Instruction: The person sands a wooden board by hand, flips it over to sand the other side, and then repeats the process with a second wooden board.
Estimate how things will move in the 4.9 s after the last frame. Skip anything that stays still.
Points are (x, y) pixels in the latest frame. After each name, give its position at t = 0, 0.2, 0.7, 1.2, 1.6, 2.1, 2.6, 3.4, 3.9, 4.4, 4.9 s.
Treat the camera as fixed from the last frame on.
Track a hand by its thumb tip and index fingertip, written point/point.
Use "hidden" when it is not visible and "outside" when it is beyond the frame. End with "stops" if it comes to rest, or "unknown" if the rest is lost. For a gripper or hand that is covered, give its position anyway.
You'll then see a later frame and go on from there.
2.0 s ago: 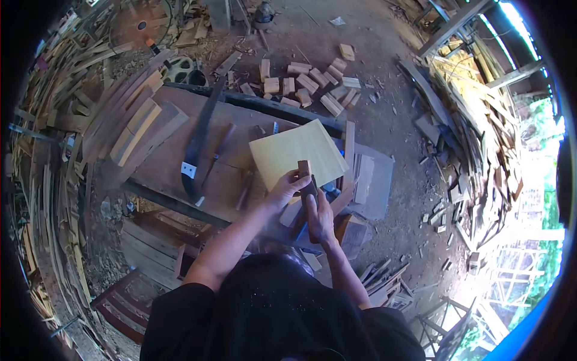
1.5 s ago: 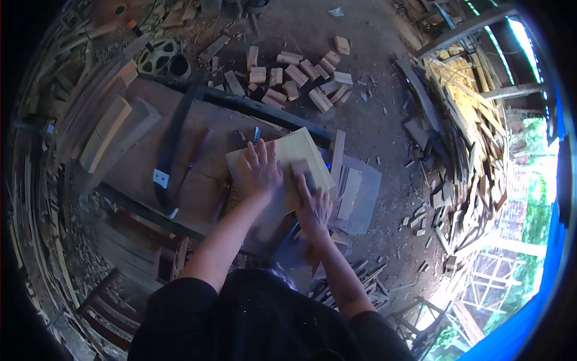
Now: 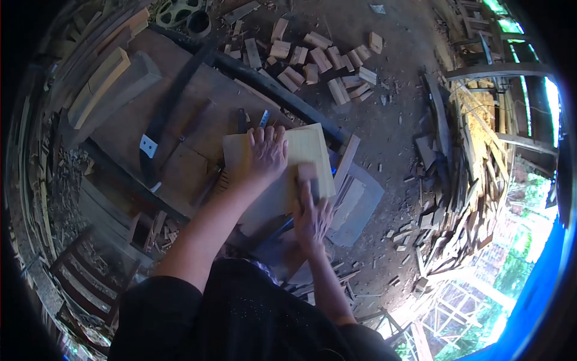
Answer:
wooden hand plane block: (308, 191) (317, 121) (317, 121) (315, 129) (313, 167) (321, 124) (306, 143) (316, 197) (354, 212) (326, 189) (324, 191)
left hand: (287, 143)/(280, 128) (290, 145)/(281, 129) (293, 144)/(282, 128) (292, 143)/(282, 128) (288, 141)/(283, 127) (283, 142)/(282, 125) (281, 142)/(282, 126) (302, 150)/(308, 128) (297, 147)/(302, 125) (269, 152)/(259, 125) (283, 149)/(285, 123)
right hand: (299, 203)/(307, 181) (307, 133)/(316, 113) (308, 125)/(317, 105) (307, 139)/(316, 116) (304, 178)/(311, 155) (308, 132)/(316, 110) (292, 149)/(299, 130) (305, 202)/(320, 185) (349, 208)/(365, 206) (311, 187)/(331, 178) (308, 192)/(333, 180)

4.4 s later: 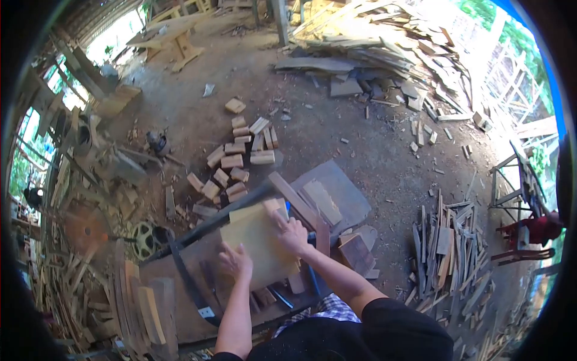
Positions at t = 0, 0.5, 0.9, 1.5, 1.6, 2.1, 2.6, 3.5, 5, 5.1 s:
wooden hand plane block: (281, 220) (281, 223) (281, 222) (280, 223) (280, 222) (287, 259) (291, 253) (272, 230) (286, 230) (292, 246)
left hand: (240, 246)/(222, 243) (245, 236)/(230, 226) (248, 235)/(232, 224) (246, 235)/(232, 225) (246, 235)/(231, 225) (257, 232)/(242, 220) (255, 231)/(242, 220) unknown
right hand: (274, 231)/(275, 213) (276, 235)/(275, 213) (275, 235)/(275, 213) (275, 234)/(275, 213) (273, 233)/(275, 214) (284, 266)/(277, 247) (287, 261)/(280, 241) (272, 239)/(262, 221) (279, 239)/(281, 220) (287, 254)/(288, 235)

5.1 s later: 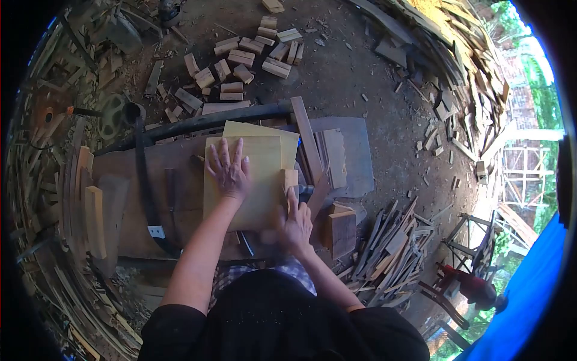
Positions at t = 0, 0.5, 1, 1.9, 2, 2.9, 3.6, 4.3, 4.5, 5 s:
wooden hand plane block: (290, 200) (294, 176) (296, 161) (286, 206) (284, 184) (275, 208) (284, 147) (283, 171) (276, 164) (272, 170)
right hand: (279, 206)/(291, 185) (285, 186)/(292, 164) (289, 169)/(295, 149) (277, 217)/(284, 197) (275, 190)/(281, 170) (269, 223)/(269, 199) (274, 160)/(283, 137) (275, 184)/(278, 159) (268, 176)/(271, 152) (265, 181)/(268, 158)

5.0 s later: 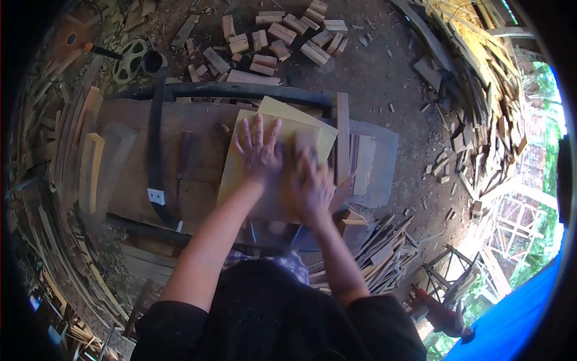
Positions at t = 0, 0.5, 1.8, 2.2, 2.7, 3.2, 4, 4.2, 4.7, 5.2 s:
wooden hand plane block: (307, 164) (305, 167) (364, 145) (343, 230) (326, 212) (327, 223) (335, 224) (330, 234) (316, 211) (321, 218)
yellow sandpaper sheets: (272, 165) (271, 166) (275, 166) (277, 167) (275, 157) (273, 160) (271, 184) stops
left hand: (279, 143)/(276, 120) (278, 142)/(277, 120) (280, 142)/(270, 114) (262, 147)/(237, 122) (253, 166)/(224, 149) (247, 171)/(214, 140) (238, 210)/(224, 195) (234, 211)/(226, 200) (233, 220)/(226, 211) (236, 219)/(229, 212)
right hand: (296, 173)/(306, 150) (296, 175)/(305, 152) (354, 142)/(367, 132) (349, 227)/(354, 214) (328, 210)/(333, 195) (328, 221)/(332, 204) (333, 216)/(340, 199) (327, 221)/(336, 200) (316, 217)/(325, 197) (318, 225)/(327, 206)

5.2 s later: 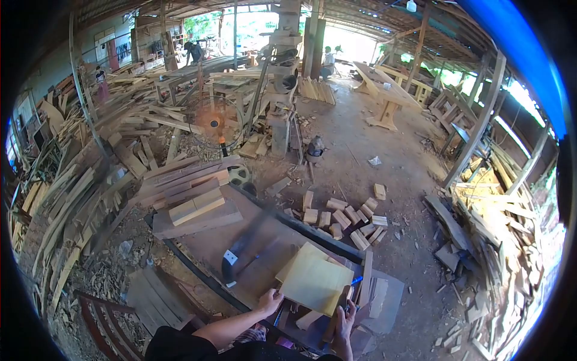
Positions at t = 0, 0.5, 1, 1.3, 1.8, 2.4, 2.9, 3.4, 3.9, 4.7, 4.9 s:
wooden hand plane block: (342, 307) (338, 309) (336, 309) (337, 309) (337, 308) (339, 308) (349, 321) (347, 322) (307, 309) (349, 308) (349, 308)
left hand: (283, 294)/(277, 292) (284, 297)/(277, 293) (285, 298)/(275, 292) (284, 299)/(275, 293) (285, 299)/(274, 291) (278, 280)/(267, 271) (190, 156)/(178, 145) (198, 153)/(182, 142) (225, 240)/(224, 234) (292, 286)/(286, 274) (295, 285)/(287, 274)
right hand: (339, 309)/(347, 301) (336, 311)/(345, 303) (335, 311)/(343, 303) (335, 311)/(344, 303) (335, 311)/(344, 303) (337, 311)/(346, 303) (348, 316)/(359, 307) (347, 320)/(358, 313) (303, 310)/(317, 301) (352, 303)/(360, 299) (350, 303)/(354, 298)

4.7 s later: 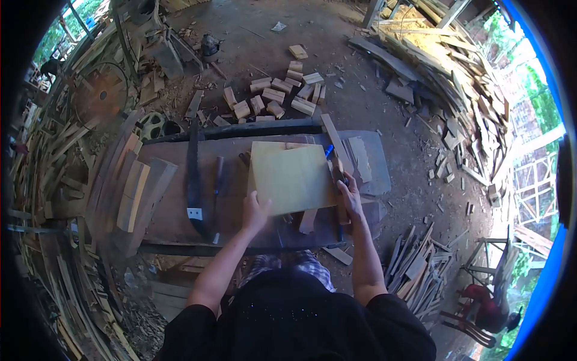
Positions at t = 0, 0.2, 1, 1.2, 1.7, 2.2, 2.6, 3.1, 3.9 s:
wooden hand plane block: (341, 188) (341, 187) (318, 150) (314, 136) (316, 135) (320, 135) (316, 126) (313, 125) (312, 147)
yellow sandpaper sheets: (290, 178) (291, 177) (288, 171) (288, 171) (288, 169) stops
left hand: (270, 201)/(255, 191) (271, 198)/(255, 190) (290, 160)/(280, 141) (291, 159)/(282, 141) (301, 156)/(298, 140) (299, 155)/(297, 140) (297, 152)/(294, 137) (295, 152)/(289, 136) (292, 152)/(286, 135)
right hand: (341, 182)/(346, 172) (338, 182)/(338, 173) (311, 160)/(316, 144) (309, 145)/(314, 130) (312, 145)/(316, 130) (315, 146)/(319, 130) (312, 132)/(314, 120) (308, 132)/(310, 119) (306, 165)/(311, 146)

